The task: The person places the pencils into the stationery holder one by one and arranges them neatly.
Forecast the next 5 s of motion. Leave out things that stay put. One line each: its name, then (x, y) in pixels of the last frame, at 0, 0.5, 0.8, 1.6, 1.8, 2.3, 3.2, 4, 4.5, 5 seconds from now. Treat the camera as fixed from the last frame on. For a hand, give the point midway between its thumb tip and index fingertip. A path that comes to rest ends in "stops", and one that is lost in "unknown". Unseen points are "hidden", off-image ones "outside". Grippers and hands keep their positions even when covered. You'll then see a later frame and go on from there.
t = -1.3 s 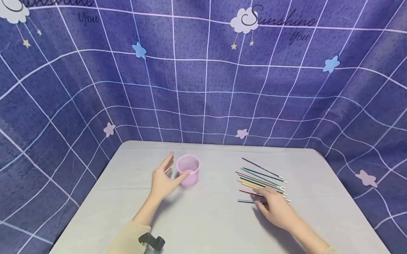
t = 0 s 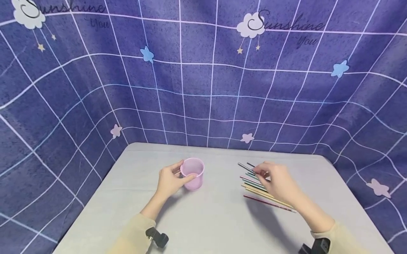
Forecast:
dark blue striped pencil: (258, 174) (228, 150) (213, 145) (186, 154) (185, 157) (185, 161) stops
right hand: (248, 174) (225, 152) (208, 142) (182, 150) (181, 152) (181, 156) (181, 158) (178, 155) (183, 154) (212, 147)

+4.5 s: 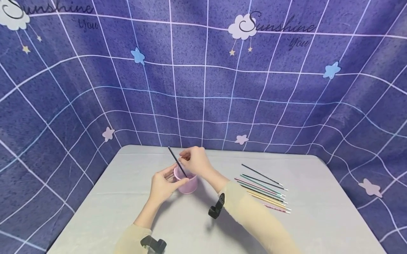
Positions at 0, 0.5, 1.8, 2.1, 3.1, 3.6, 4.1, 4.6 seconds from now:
red striped pencil: (270, 207) (270, 207) (254, 204) (252, 204) (226, 146) (208, 138) (189, 149) (184, 161)
right hand: (176, 157) (206, 150) (249, 204) (246, 205) (222, 147) (205, 134) (185, 144) (179, 156)

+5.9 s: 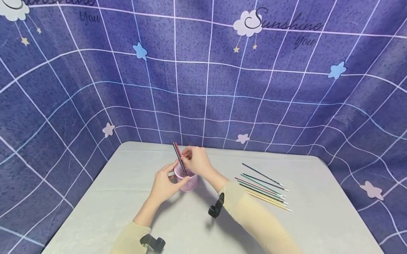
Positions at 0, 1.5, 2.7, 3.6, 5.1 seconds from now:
dark blue striped pencil: (265, 176) (263, 175) (231, 143) (200, 143) (186, 158)
right hand: (179, 156) (256, 170) (226, 145) (196, 145) (184, 160)

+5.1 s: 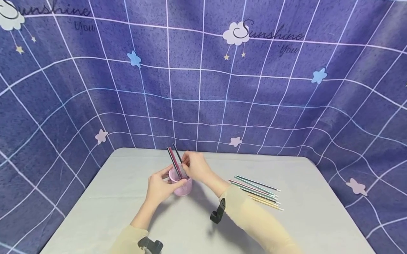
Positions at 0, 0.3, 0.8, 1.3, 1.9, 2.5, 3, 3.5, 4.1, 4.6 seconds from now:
right hand: (178, 163) (178, 164) (177, 165) (177, 166) (188, 159) (215, 156) (231, 159) (243, 165) (251, 175) (253, 182)

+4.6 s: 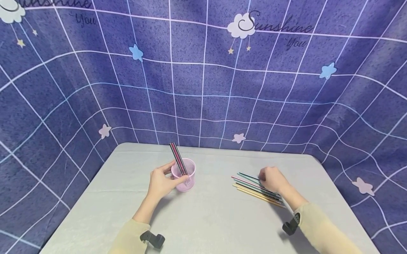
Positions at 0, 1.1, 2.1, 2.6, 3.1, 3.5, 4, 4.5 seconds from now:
dark green pencil: (260, 179) (245, 153) (200, 141) (186, 153) (183, 158) (182, 158) (183, 160) (183, 162)
right hand: (256, 180) (243, 155) (196, 146) (183, 155) (182, 160) (181, 162) (182, 162) (197, 148)

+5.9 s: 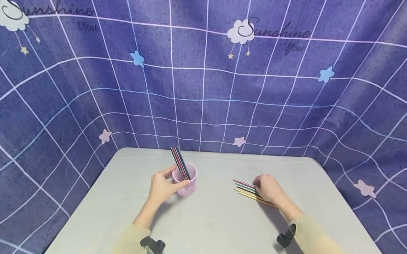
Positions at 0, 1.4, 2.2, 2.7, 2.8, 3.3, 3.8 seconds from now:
light green pencil: (256, 186) (240, 148) (201, 141) (189, 151) (188, 153) (186, 158) (186, 159)
right hand: (251, 187) (234, 147) (197, 142) (186, 151) (185, 153) (183, 158) (182, 159)

